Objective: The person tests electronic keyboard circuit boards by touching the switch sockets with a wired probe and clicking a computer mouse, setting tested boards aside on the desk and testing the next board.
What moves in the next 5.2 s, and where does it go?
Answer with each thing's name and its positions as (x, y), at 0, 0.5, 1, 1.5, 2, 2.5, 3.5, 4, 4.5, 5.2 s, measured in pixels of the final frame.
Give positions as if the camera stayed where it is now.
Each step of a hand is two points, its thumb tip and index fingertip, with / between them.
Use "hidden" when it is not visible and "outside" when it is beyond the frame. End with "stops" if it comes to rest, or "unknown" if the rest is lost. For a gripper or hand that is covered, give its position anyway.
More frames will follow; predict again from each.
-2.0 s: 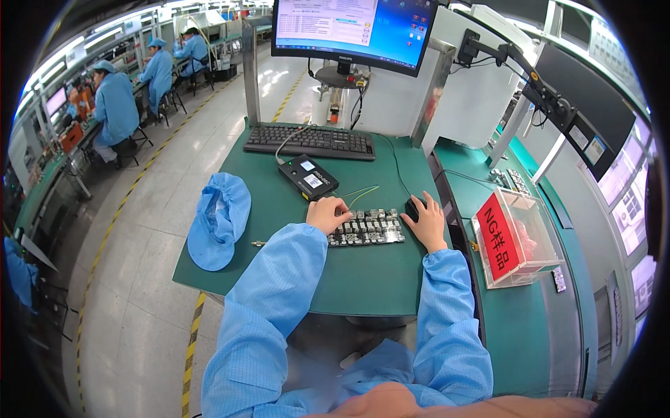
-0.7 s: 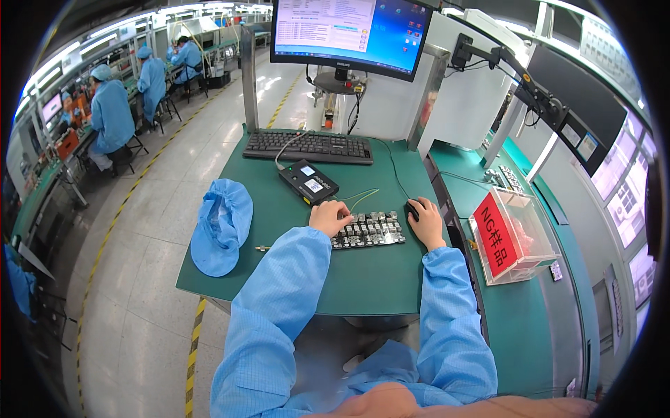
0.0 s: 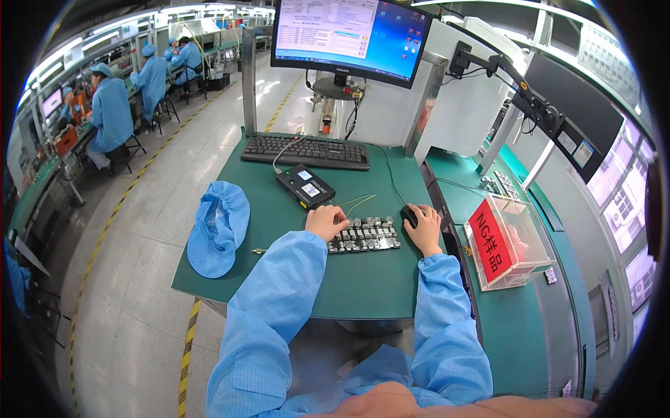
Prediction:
probe with thin yellow-green wire: (344, 215) (343, 215) (343, 216) (344, 217) (343, 217) (342, 206) (363, 215) (366, 222) stops
left hand: (347, 224)/(341, 223) (346, 223)/(340, 222) (346, 223)/(338, 221) (347, 224)/(339, 222) (346, 224)/(339, 222) (345, 218)/(339, 215) (363, 222)/(358, 221) (366, 230)/(360, 227) stops

